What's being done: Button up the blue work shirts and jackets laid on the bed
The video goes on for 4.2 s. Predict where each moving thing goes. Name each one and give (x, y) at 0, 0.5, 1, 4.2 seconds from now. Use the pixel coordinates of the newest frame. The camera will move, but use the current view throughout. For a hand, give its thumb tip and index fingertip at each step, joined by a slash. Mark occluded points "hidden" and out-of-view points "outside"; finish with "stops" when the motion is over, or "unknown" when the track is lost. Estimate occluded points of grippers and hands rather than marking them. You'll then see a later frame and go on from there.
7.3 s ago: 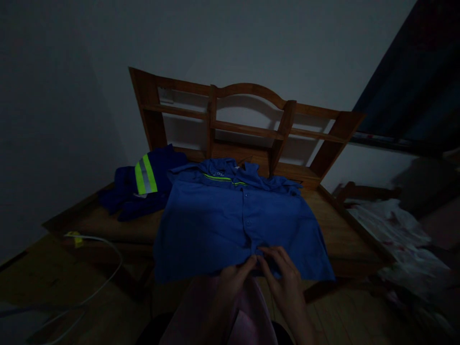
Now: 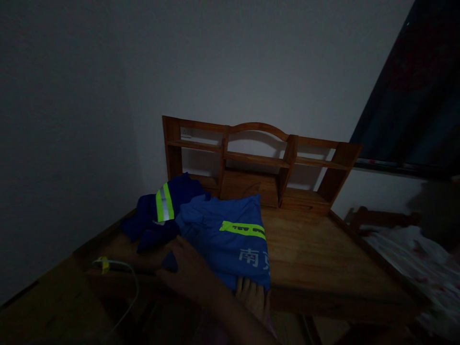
light blue work shirt: (229, 240) (223, 243) (222, 241) (374, 260)
left hand: (268, 310)/(270, 297) (200, 236)/(191, 232) (185, 238)/(179, 235) (247, 221)/(245, 217)
right hand: (160, 274)/(164, 248) (258, 277)/(253, 255) (266, 284)/(258, 260) (308, 251)/(306, 236)

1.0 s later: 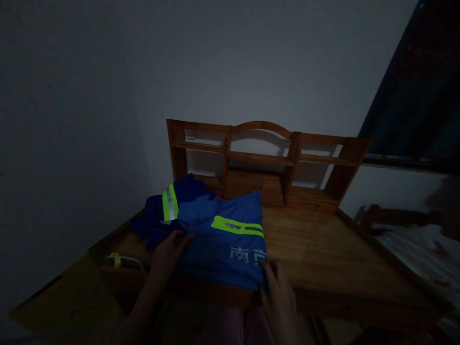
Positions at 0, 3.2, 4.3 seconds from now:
light blue work shirt: (223, 240) (382, 260) (360, 260)
dark blue jacket with reflective stripes: (167, 209) (167, 209) (176, 209)
left hand: (189, 238)/(184, 234) (248, 220)/(247, 217) (174, 206)/(176, 200)
right hand: (269, 283)/(260, 259) (312, 251)/(310, 235) (301, 271)/(290, 260)

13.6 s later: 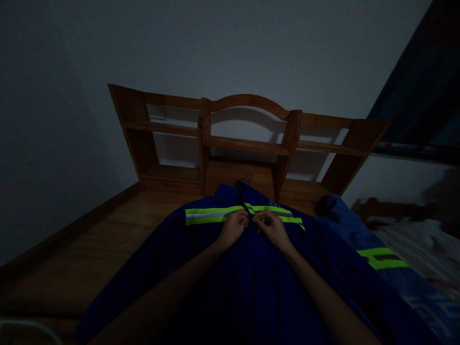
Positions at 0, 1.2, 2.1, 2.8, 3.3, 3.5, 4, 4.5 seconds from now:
dark blue jacket with reflective stripes: (248, 273) (248, 275) (250, 277) (246, 269) (239, 260) (245, 242) (244, 252) (246, 249)
left hand: (248, 221)/(250, 219) (251, 221)/(246, 216) (256, 224)/(252, 218) (185, 226)/(184, 212) unknown
right hand: (255, 219)/(255, 219) (255, 220)/(254, 219) (258, 216)/(256, 219) (309, 219)/(314, 212) (334, 191)/(334, 191) (332, 175)/(333, 177) (282, 206)/(280, 203) (256, 224)/(258, 223)

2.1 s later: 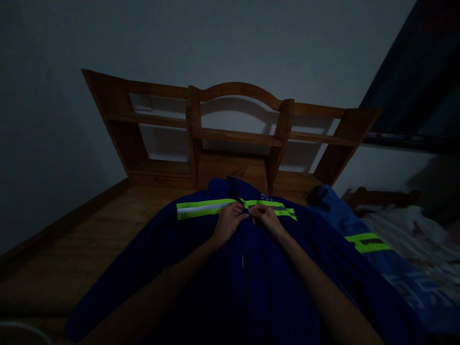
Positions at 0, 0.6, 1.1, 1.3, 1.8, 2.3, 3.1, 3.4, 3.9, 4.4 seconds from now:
dark blue jacket with reflective stripes: (243, 266) (240, 259) (233, 251) (238, 234) (237, 243) (240, 240) (239, 247) (241, 248) stops
left hand: (249, 215)/(245, 210) (177, 220)/(175, 207) unknown
right hand: (251, 208)/(249, 211) (301, 209)/(306, 202) (325, 181)/(325, 181) (324, 166)/(325, 167) (275, 197)/(272, 194) (249, 216)/(251, 214) (245, 216)/(240, 214) (245, 214)/(244, 213) (242, 219)/(243, 217) (244, 213)/(244, 217)

